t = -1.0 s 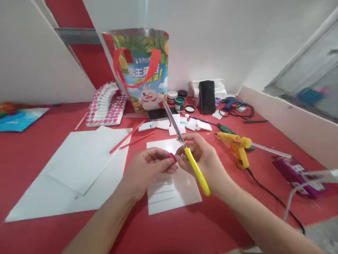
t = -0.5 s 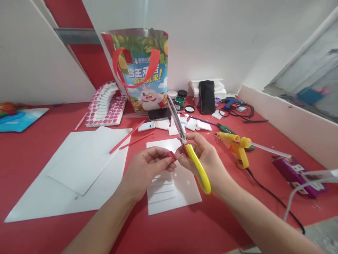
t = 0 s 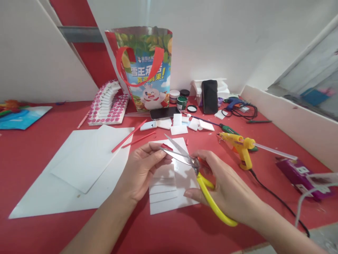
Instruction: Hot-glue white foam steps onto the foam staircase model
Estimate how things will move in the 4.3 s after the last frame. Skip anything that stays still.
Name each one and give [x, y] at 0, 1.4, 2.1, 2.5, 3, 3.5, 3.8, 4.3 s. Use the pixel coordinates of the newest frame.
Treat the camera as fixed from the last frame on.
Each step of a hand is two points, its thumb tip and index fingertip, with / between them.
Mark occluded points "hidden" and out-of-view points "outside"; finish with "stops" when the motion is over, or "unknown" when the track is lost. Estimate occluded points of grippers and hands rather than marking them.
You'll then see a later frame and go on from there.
scissors with yellow and red handles: [198, 169] [196, 172] [195, 171] [196, 172] [199, 173] [209, 162] [210, 171] [201, 174]
small red straw piece: [166, 147] [166, 150] [166, 149] [168, 149] [171, 151] [169, 150] [174, 152] [177, 157]
left hand: [169, 152]/[164, 149] [172, 151]/[170, 151] [172, 153]/[172, 152] [171, 153]/[171, 151] [172, 152]/[169, 152] [172, 152]/[167, 153] [174, 157]/[173, 153] [179, 163]/[175, 158]
right hand: [186, 188]/[193, 160] [183, 182]/[193, 163] [181, 183]/[192, 164] [182, 182]/[193, 166] [185, 176]/[196, 169] [195, 166]/[203, 160] [196, 189]/[202, 163] [187, 200]/[195, 162]

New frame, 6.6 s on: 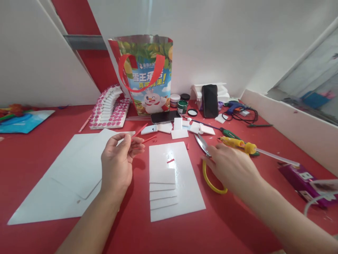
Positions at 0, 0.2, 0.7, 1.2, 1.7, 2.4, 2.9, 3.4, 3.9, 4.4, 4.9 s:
scissors with yellow and red handles: [208, 157] [206, 176] stops
left hand: [133, 134]/[129, 137] [134, 135]/[128, 140] [133, 135]/[129, 140] [134, 136]/[130, 141] [136, 137]/[132, 142] [139, 138]/[135, 142] [139, 138]/[135, 143] [145, 140]/[141, 144] [145, 140]/[144, 144] [148, 141]/[147, 144] [151, 141]/[149, 144]
right hand: [208, 156]/[210, 163] [163, 141]/[156, 144] [156, 138]/[154, 142] [162, 133]/[158, 136] [167, 136]/[161, 138] [168, 139]/[161, 142] [205, 153]/[207, 158] [187, 165]/[184, 170] [178, 158]/[178, 162] [263, 184]/[255, 183] [233, 152]/[250, 166]

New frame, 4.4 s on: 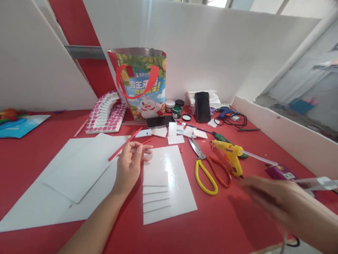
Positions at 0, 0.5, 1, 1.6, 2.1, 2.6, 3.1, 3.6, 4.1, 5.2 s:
yellow hot glue gun: [230, 152] [229, 151] [182, 122] [190, 144] [188, 147] [182, 151] stops
left hand: [143, 144]/[142, 148] [146, 144]/[144, 147] [153, 152]/[149, 155] [154, 154]/[154, 154] [153, 152]/[152, 154] stops
right hand: [249, 184]/[243, 184] [222, 154]/[238, 167] [177, 129]/[173, 133] [183, 149]/[181, 159] [181, 155]/[177, 163] [175, 158]/[178, 171] [173, 159]/[179, 171] [173, 160]/[180, 173] stops

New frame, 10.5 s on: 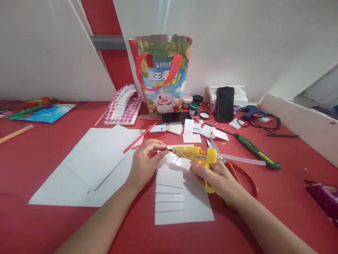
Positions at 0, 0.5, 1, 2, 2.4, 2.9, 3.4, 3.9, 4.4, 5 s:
yellow hot glue gun: [200, 155] [230, 142] [260, 155] stops
small red straw piece: [163, 149] [162, 148] [164, 150] [173, 152] [172, 153] [174, 159] [174, 160] [175, 160] [173, 156] [174, 157]
thin red straw snippet: hidden hidden hidden hidden [175, 152] [178, 159] [177, 161] [179, 161] [182, 165] [181, 169]
left hand: [167, 150]/[165, 150] [166, 150]/[161, 149] [168, 152]/[165, 151] [170, 153]/[175, 153] [171, 154]/[172, 154] [175, 159]/[175, 162] [175, 163]/[176, 165] [174, 161]/[178, 163] [172, 157]/[175, 159] [174, 157]/[175, 161]
right hand: [190, 162]/[199, 179] [217, 146]/[216, 160] [247, 157]/[267, 173] [185, 152]/[178, 154] [177, 151]/[174, 156] [179, 160]/[177, 163] [178, 163]/[177, 165] [181, 164]/[180, 163] [185, 169]/[183, 168] [185, 170]/[181, 170]

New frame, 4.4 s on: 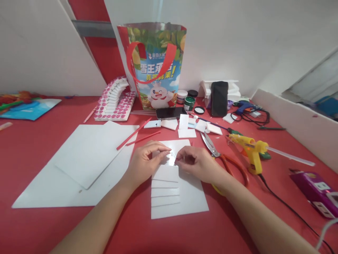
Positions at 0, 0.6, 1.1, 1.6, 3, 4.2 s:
small red straw piece: [168, 151] [169, 152] [172, 161] [172, 163] [174, 164] [170, 156]
left hand: [168, 152]/[171, 154] [169, 152]/[171, 156] [172, 159]/[176, 163] [172, 162]/[175, 165] [174, 158]/[173, 165] [170, 155]/[170, 162]
right hand: [180, 163]/[178, 163] [181, 165]/[177, 165] [180, 164]/[176, 165] [180, 164]/[177, 165] [180, 163]/[179, 165] [173, 161]/[177, 166]

